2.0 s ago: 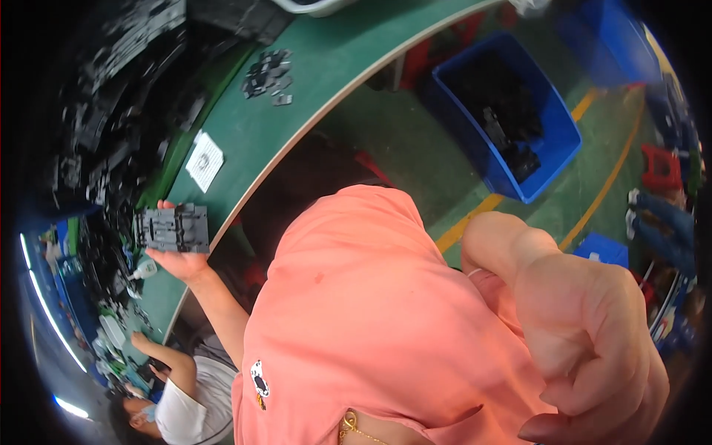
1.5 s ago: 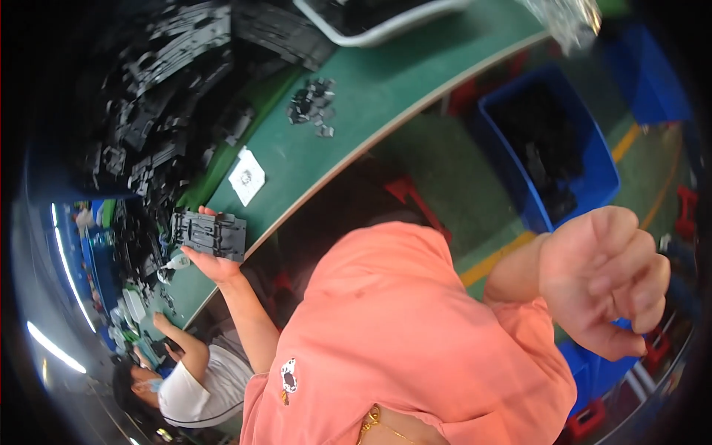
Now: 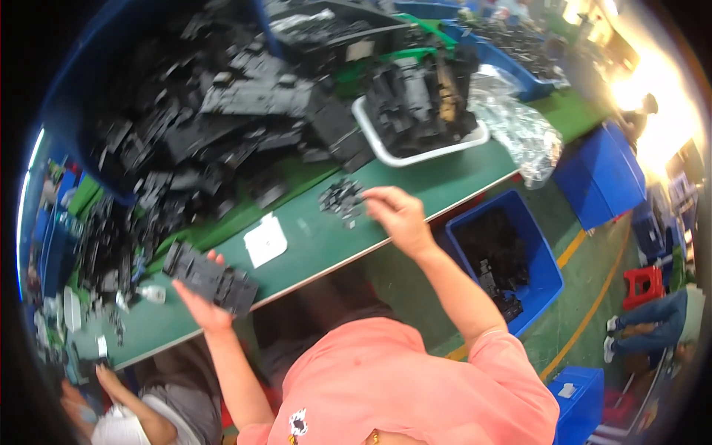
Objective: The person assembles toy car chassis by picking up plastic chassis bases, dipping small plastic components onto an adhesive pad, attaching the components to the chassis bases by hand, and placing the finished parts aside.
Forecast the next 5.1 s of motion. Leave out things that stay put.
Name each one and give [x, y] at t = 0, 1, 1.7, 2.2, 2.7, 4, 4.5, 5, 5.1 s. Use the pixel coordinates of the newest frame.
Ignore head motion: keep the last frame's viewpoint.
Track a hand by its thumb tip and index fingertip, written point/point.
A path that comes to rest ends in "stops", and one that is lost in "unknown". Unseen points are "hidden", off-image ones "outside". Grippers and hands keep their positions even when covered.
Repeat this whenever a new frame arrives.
small black plastic tab: hidden [303, 231] [281, 226] [276, 218] [274, 238] stops
left hand: [174, 282]/[194, 252] [177, 287]/[202, 254] stops
right hand: [369, 205]/[365, 197] [306, 230]/[298, 224] [284, 224]/[281, 220] [283, 215]/[284, 212] [276, 235]/[283, 229] [276, 234]/[277, 230] [284, 235]/[282, 231] stops

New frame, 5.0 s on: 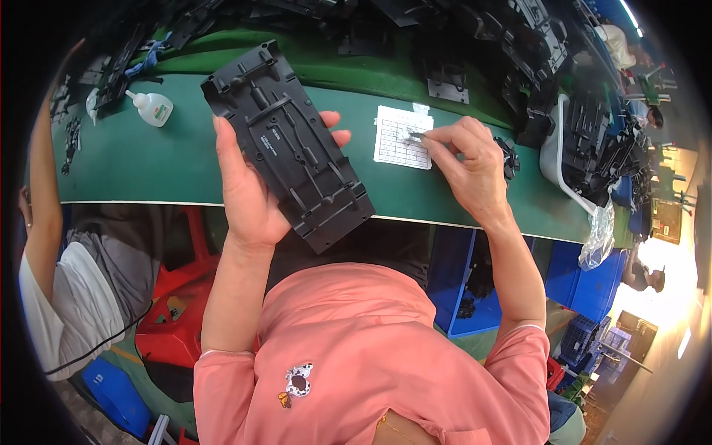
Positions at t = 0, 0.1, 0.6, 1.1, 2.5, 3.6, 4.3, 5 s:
black plastic toy car chassis: hidden hidden [287, 147] [291, 156] [312, 171] [299, 235] [306, 239] [273, 174]
small black plastic tab: [415, 135] [410, 133] [409, 139] [421, 185] [384, 234] [383, 238] [385, 239] hidden
right hand: [430, 146]/[432, 139] [427, 145]/[427, 138] [432, 153]/[428, 148] [434, 193]/[435, 185] [417, 257]/[398, 236] [389, 251]/[382, 261] [391, 248]/[382, 263] [451, 246]/[451, 244]

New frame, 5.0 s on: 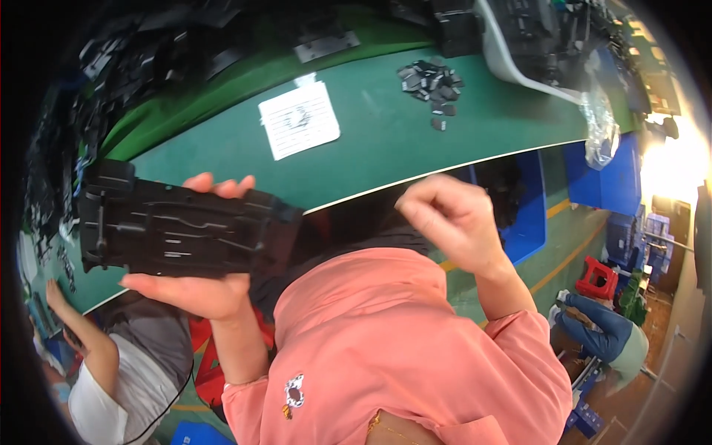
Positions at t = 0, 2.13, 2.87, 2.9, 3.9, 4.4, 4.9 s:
black plastic toy car chassis: [187, 228] hidden [194, 179] [194, 179] [193, 180] [199, 177] [205, 191]
small black plastic tab: hidden [299, 118] [309, 111] [308, 111] [305, 116] [327, 110] [325, 107]
right hand: [409, 208]/[409, 205] [316, 114]/[307, 108] [322, 105]/[320, 97] [321, 106]/[320, 99] [337, 118]/[320, 110] [336, 103]/[346, 108] [339, 110]/[342, 105]

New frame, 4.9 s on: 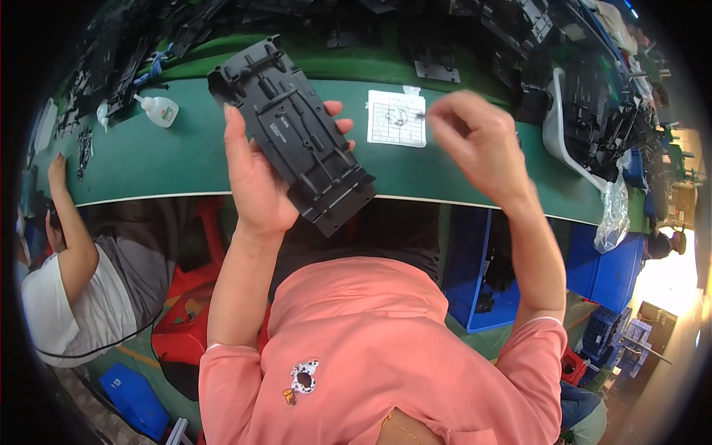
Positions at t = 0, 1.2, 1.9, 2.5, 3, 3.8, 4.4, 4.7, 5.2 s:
black plastic toy car chassis: [291, 135] [291, 142] [328, 138] [337, 139] [342, 139] [321, 137] [310, 114] [130, 119] hidden
small black plastic tab: [422, 116] [417, 134] [357, 231] [353, 232] [347, 236] [349, 226] [354, 221] hidden hidden
left hand: [225, 111]/[310, 87] [225, 116]/[312, 96] [241, 95]/[330, 89] [255, 90]/[340, 94] [263, 84]/[346, 94] [239, 148]/[347, 106] [231, 126]/[325, 93] [96, 127]/[180, 46] unknown
right hand: [433, 123]/[435, 120] [428, 127]/[430, 133] [380, 231]/[367, 229] [380, 231]/[364, 231] [382, 251]/[361, 233] [358, 227]/[358, 242] [358, 227]/[358, 241] [439, 188]/[433, 191] [444, 180]/[444, 178]

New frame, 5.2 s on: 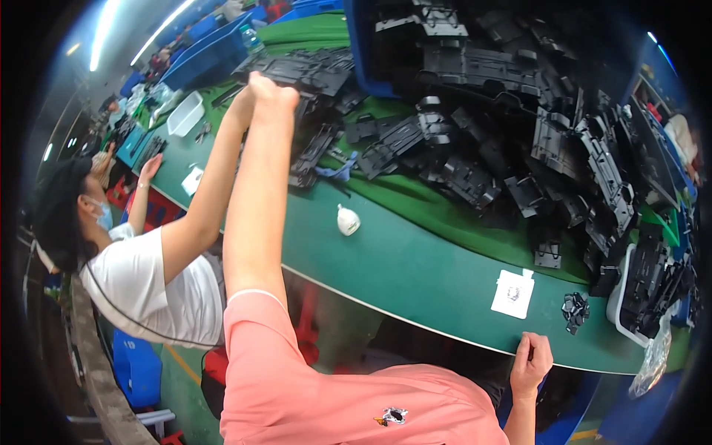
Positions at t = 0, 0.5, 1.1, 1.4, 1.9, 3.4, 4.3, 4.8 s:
black plastic toy car chassis: [291, 71] [314, 66] [314, 66] [314, 66] [314, 66] hidden hidden hidden
black plastic toy car chassis: [400, 139] [400, 139] [395, 133] [380, 116] [395, 148] [514, 314] [467, 284] [469, 285]
left hand: [256, 68]/[280, 51] [249, 65]/[258, 69] [404, 153]/[388, 113] [366, 136]/[372, 84] [378, 115]/[355, 93] [505, 220]/[520, 193] [429, 236]/[468, 224] [432, 238]/[478, 237]
right hand: [526, 339]/[526, 338] [520, 340]/[522, 340] [518, 334]/[520, 335] [518, 334]/[521, 335] [509, 341]/[515, 341] [494, 332]/[500, 335] [573, 338]/[575, 333] [562, 333]/[570, 326]

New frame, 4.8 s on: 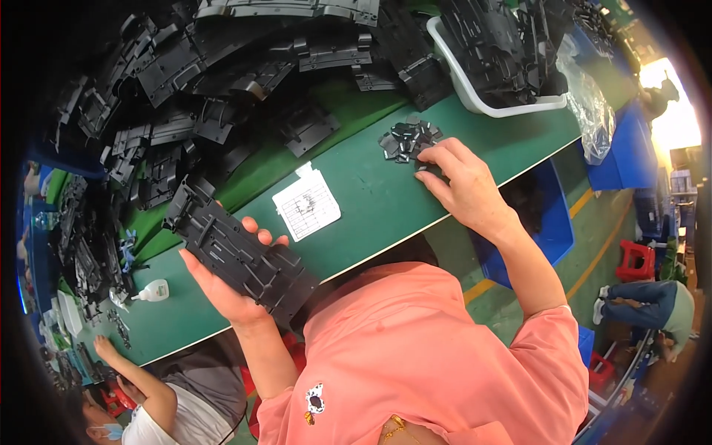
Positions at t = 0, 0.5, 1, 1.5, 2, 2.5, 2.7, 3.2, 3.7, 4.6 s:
small black plastic tab: [424, 168] [410, 164] [370, 185] [335, 190] [310, 200] [310, 200] [310, 199] [310, 199] [316, 196] [321, 222]
left hand: [184, 252]/[218, 201] [185, 247]/[229, 204] [184, 252]/[227, 205] [186, 246]/[244, 205] [187, 247]/[240, 206] [194, 260]/[240, 218] [195, 260]/[243, 220] [193, 262]/[242, 218] [195, 260]/[244, 215] [192, 266]/[238, 221]
right hand: [427, 176]/[429, 162] [421, 160]/[414, 158] [380, 177]/[373, 179] [351, 188]/[342, 180] [323, 195]/[317, 190] [327, 203]/[312, 202] [329, 195]/[312, 196] [323, 195]/[320, 190] [328, 193]/[326, 191] [324, 212]/[326, 213]

